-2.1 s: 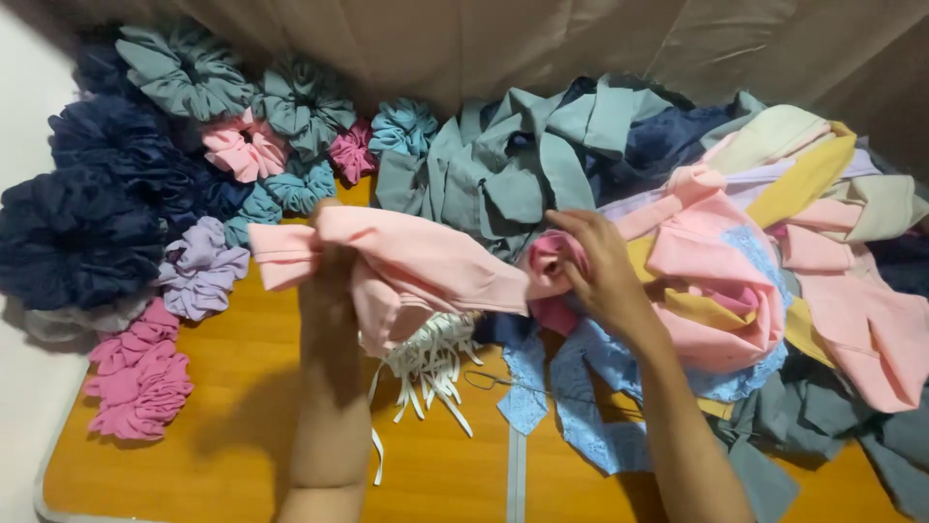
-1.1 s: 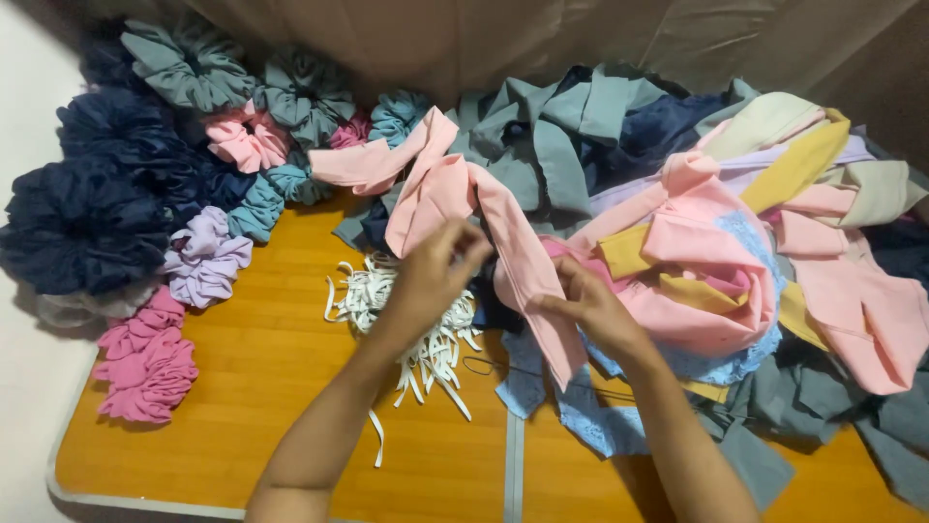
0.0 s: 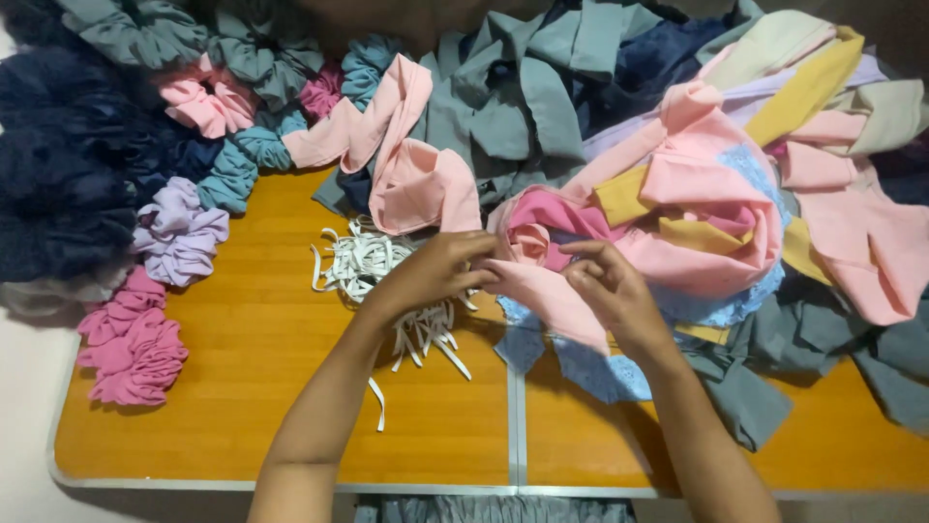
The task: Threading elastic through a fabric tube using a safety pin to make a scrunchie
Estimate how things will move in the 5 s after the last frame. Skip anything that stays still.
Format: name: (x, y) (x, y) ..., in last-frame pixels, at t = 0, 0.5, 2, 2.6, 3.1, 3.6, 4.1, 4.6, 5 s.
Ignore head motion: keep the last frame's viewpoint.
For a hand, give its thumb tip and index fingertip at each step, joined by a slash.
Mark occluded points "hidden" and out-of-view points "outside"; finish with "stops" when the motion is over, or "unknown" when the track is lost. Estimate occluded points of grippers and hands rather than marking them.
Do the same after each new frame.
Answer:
light pink fabric tube: (428, 192) (418, 204) (400, 205) stops
long wire threading tool: (559, 334) (572, 340) (587, 250) (633, 272) (683, 326) stops
left hand: (500, 285)/(501, 261) (490, 277)/(483, 277) (506, 280)/(495, 276) (502, 288)/(502, 281) (506, 288)/(504, 279) (509, 293)/(511, 277) (516, 290)/(515, 275) (520, 287)/(514, 266) (508, 279)/(500, 264)
right hand: (570, 281)/(566, 251) (577, 346)/(577, 340) (583, 281)/(583, 275) (611, 282)/(599, 268) (678, 334)/(644, 311) (654, 336)/(627, 313) (656, 339)/(629, 310) (668, 349)/(629, 307) (671, 343)/(641, 308)

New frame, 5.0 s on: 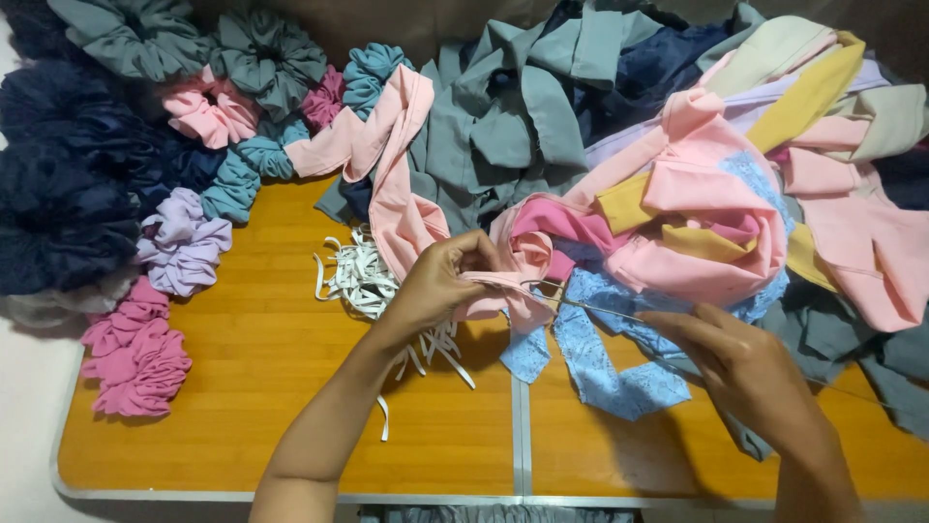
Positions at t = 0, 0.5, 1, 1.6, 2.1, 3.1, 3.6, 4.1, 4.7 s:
long wire threading tool: (682, 334) (682, 334) (682, 337) (682, 336) (680, 351) (682, 350) (685, 353) (684, 350) (702, 355)
left hand: (510, 288)/(503, 273) (517, 288)/(516, 284) (510, 297)/(518, 282) (532, 305)/(530, 290) (548, 314)/(545, 305) (527, 340)/(523, 310) (556, 352)/(549, 327) (545, 360)/(510, 329) (542, 338)/(543, 336)
right hand: (675, 350)/(644, 315) (673, 356)/(643, 317) (675, 359)/(645, 318) (678, 367)/(641, 316) (657, 353)/(627, 324) (670, 365)/(641, 340) (672, 365)/(641, 342) (675, 372)/(644, 342) (690, 375)/(654, 341)

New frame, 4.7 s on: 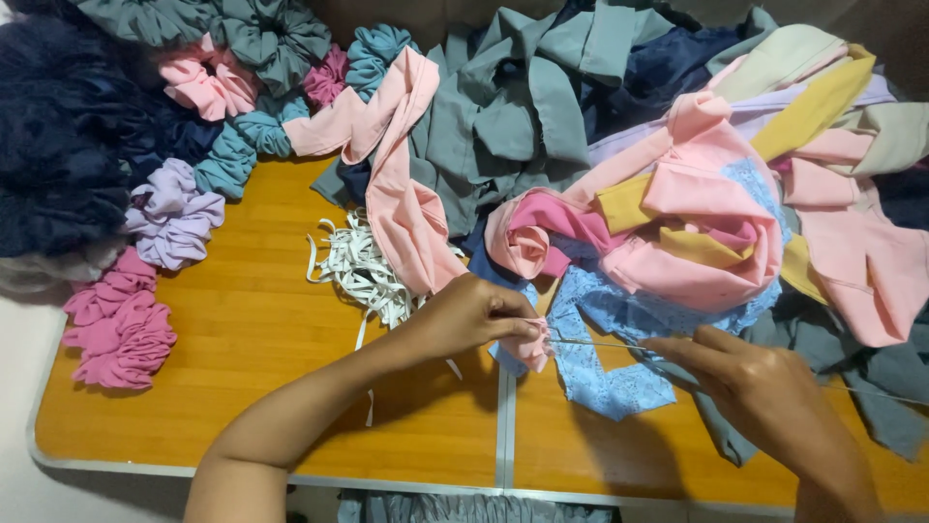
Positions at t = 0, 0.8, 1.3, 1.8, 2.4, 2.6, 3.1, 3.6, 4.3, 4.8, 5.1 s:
light pink fabric tube: (404, 214) (404, 213) (405, 216) (404, 214) (408, 222) (404, 222) (397, 224) (409, 231) stops
long wire threading tool: (697, 359) (682, 355) (682, 354) (680, 365) (624, 347) (616, 323) (600, 321) (603, 333) (662, 337) (666, 353) (686, 325)
left hand: (538, 332)/(540, 331) (547, 335)/(551, 325) (527, 333)/(556, 311) (551, 346)/(563, 335) (568, 340)/(573, 275) (551, 332)/(516, 288) (530, 311)/(529, 259) (529, 337)/(538, 304) (505, 316)/(505, 305) (526, 321)/(530, 313) (541, 311)/(542, 313)
right hand: (682, 379)/(649, 342) (663, 371)/(634, 342) (668, 374)/(635, 345) (667, 369)/(625, 344) (588, 344)/(558, 318) (595, 323)/(566, 300) (586, 325)/(555, 303) (579, 329)/(555, 324) (675, 358)/(662, 345) (673, 372)/(648, 361) (575, 379)/(601, 291)

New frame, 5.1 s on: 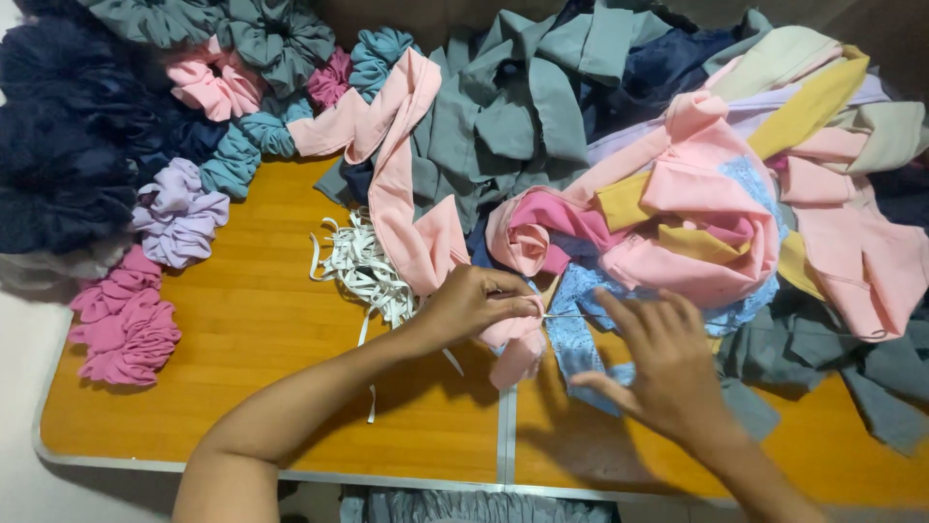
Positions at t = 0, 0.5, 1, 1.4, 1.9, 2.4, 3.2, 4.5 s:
light pink fabric tube: (414, 232) (413, 246) (418, 245) (419, 247) (419, 249) (418, 250) (408, 241) (388, 210)
long wire threading tool: (682, 323) (674, 341) (678, 355) (676, 353) (679, 363) (676, 353) (663, 315) (664, 284)
left hand: (540, 310)/(541, 312) (536, 318)/(540, 309) (539, 329)/(552, 315) (525, 342)/(506, 330) (541, 345)/(509, 342) (526, 333)/(518, 328) (551, 299)/(550, 257) (510, 260)/(499, 195)
right hand: (574, 378)/(599, 290) (601, 349)/(571, 321) (629, 360)/(609, 350) (624, 359)/(617, 352) (624, 368)/(607, 350) (618, 357)/(621, 355) (576, 302)/(567, 298) (579, 281)/(560, 273)

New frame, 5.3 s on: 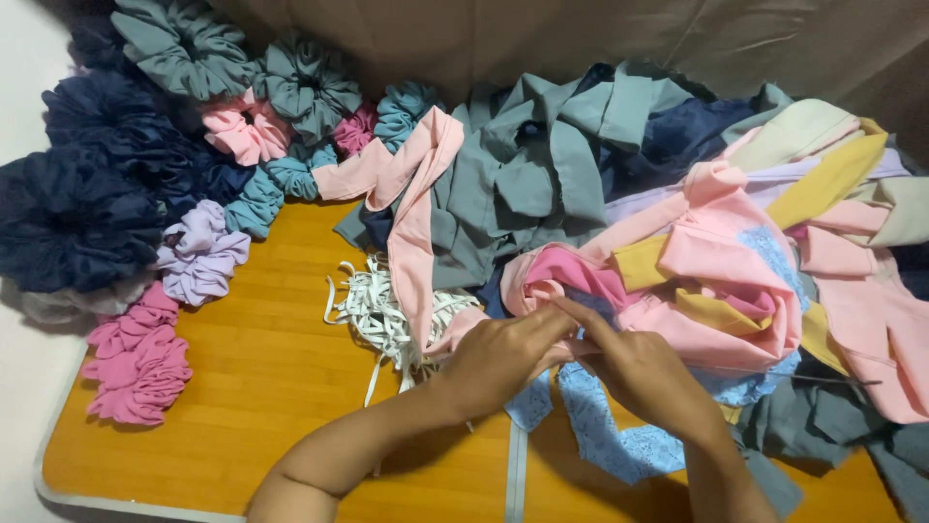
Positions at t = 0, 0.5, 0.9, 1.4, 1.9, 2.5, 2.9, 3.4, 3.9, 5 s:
light pink fabric tube: (415, 291) (495, 297) (483, 284) (435, 253) (400, 278) (440, 255) (425, 255) (404, 286) (399, 293) (390, 288)
long wire threading tool: (690, 363) (700, 338) (739, 334) (786, 321) (787, 325) (766, 325) (747, 356) (744, 361) (738, 357) (719, 341)
left hand: (573, 361)/(554, 336) (505, 318)/(499, 280) (463, 295)/(474, 273) (347, 244)/(359, 219) (226, 209)/(266, 203) (216, 161)/(196, 148) (552, 336)/(553, 312) (551, 350)/(558, 335) (568, 342)/(556, 339) (530, 332)/(543, 315)
right hand: (581, 360)/(561, 296) (639, 339)/(623, 306) (664, 327)/(649, 299) (735, 311)/(727, 291) (728, 323)/(712, 307) (711, 323)/(692, 299) (668, 353)/(650, 326) (639, 359)/(623, 335) (617, 360)/(604, 338) (636, 365)/(619, 314)

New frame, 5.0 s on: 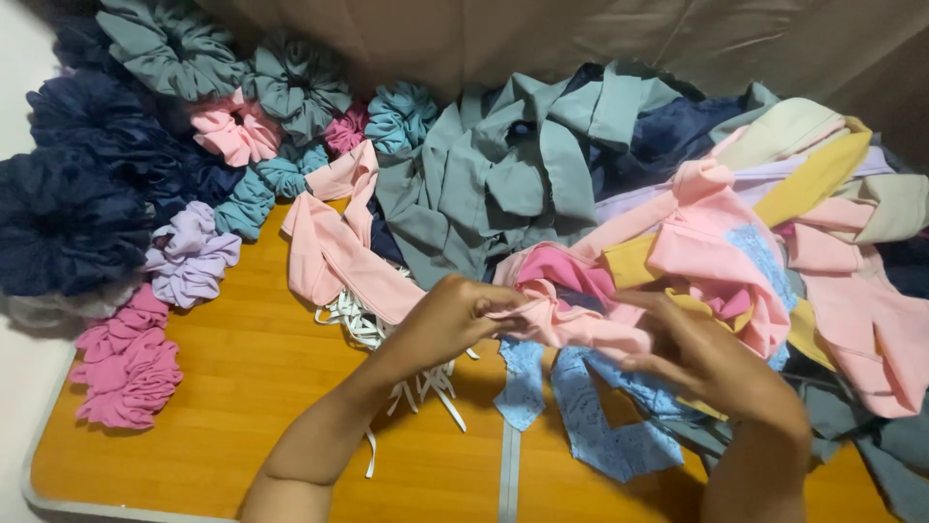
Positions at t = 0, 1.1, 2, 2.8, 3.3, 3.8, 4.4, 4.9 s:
light pink fabric tube: (385, 288) (376, 287) (386, 302) (387, 280) (400, 323) (455, 305) (408, 290) (398, 305)
long wire threading tool: (711, 337) (710, 339) (686, 348) (683, 342) (681, 355) (672, 343) (668, 343) (660, 350)
left hand: (524, 331)/(538, 313) (500, 336)/(542, 306) (570, 352)/(573, 294) (513, 336)/(529, 316) (595, 359)/(560, 337) (474, 302)/(471, 273) (569, 320)/(540, 309) (595, 358)/(570, 319)
right hand: (630, 362)/(613, 312) (716, 347)/(693, 333) (647, 352)/(634, 348) (683, 348)/(664, 319) (620, 359)/(621, 360) (673, 353)/(656, 338) (629, 345)/(620, 348) (611, 361)/(599, 354)

